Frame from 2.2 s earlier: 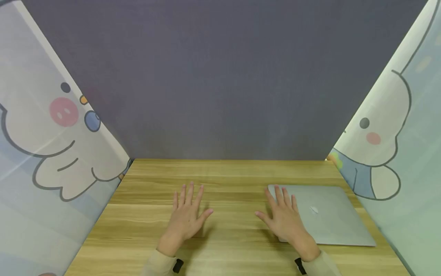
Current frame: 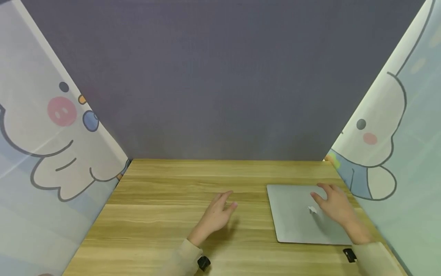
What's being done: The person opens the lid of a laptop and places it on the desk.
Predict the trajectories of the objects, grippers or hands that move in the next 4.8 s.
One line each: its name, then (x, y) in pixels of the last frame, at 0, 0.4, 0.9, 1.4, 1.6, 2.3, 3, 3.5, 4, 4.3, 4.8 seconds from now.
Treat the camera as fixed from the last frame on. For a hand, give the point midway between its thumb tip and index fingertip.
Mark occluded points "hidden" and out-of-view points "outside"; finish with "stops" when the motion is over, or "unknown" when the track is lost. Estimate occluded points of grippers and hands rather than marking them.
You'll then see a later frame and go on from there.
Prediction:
silver laptop: (315, 212) (315, 212) (315, 212) (315, 212) (315, 212) (312, 211) (313, 212) (313, 212) (312, 212) (309, 210) (301, 208)
left hand: (234, 200) (244, 202) (254, 203) (263, 205) (267, 206) (274, 209) (278, 213) (275, 214) (272, 212) (268, 209) (262, 206)
right hand: (319, 191) (329, 191) (341, 194) (351, 200) (352, 203) (350, 208) (352, 210) (354, 211) (354, 214) (353, 212) (346, 210)

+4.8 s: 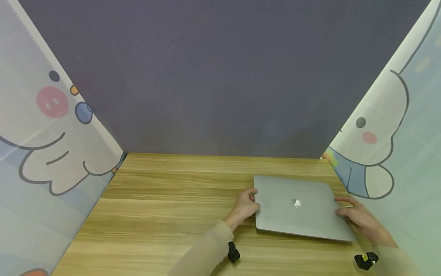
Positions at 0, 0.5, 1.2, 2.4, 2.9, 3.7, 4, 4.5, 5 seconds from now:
silver laptop: (298, 206) (290, 204) (278, 202) (253, 200) (244, 200) (231, 199) stops
left hand: (259, 204) (251, 201) (239, 199) (212, 201) (204, 202) (192, 200) stops
right hand: (342, 209) (332, 207) (321, 205) (295, 200) (285, 198) (270, 199) (268, 200) stops

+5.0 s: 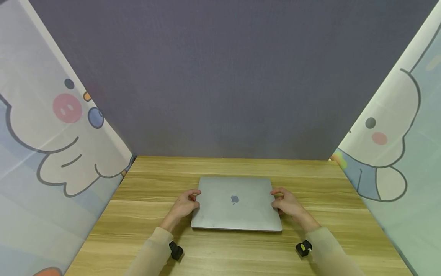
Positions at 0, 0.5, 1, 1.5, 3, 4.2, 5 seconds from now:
left hand: (198, 203) (199, 203) (199, 204) (198, 206) (197, 214) unknown
right hand: (273, 203) (274, 205) (275, 206) (274, 207) (271, 215) (240, 233) (240, 232)

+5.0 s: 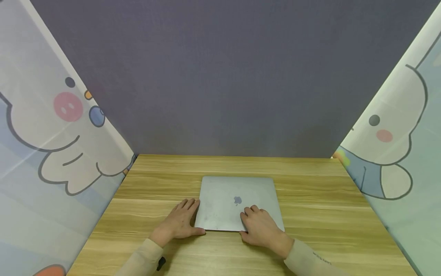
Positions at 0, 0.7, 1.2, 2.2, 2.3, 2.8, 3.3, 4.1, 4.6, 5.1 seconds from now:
right hand: (243, 231) (245, 233) (246, 232) (246, 231) (246, 231) (249, 227) (248, 224) (247, 213) (248, 205) (250, 198)

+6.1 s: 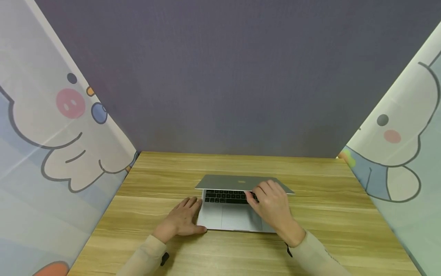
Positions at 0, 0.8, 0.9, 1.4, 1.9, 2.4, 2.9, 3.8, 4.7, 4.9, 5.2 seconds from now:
silver laptop: (243, 200) (242, 199) (242, 199) (242, 199) (243, 198) (243, 197) (242, 195) (243, 192) (243, 190) stops
right hand: (252, 195) (251, 189) (251, 188) (251, 182) (251, 176) (250, 173) (250, 169) (250, 160) (249, 151) (249, 149) (249, 147)

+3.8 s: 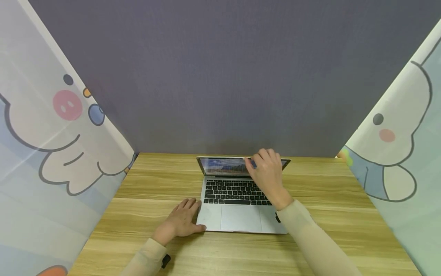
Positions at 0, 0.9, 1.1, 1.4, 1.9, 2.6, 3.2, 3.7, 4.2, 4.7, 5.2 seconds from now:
silver laptop: (243, 194) (242, 191) (242, 191) (242, 190) (243, 189) (242, 188) (242, 186) (242, 185) (242, 185) (242, 185) hidden
right hand: (249, 161) (248, 152) (248, 150) (248, 149) (249, 146) (249, 144) (248, 142) (248, 142) (247, 143) (248, 146) unknown

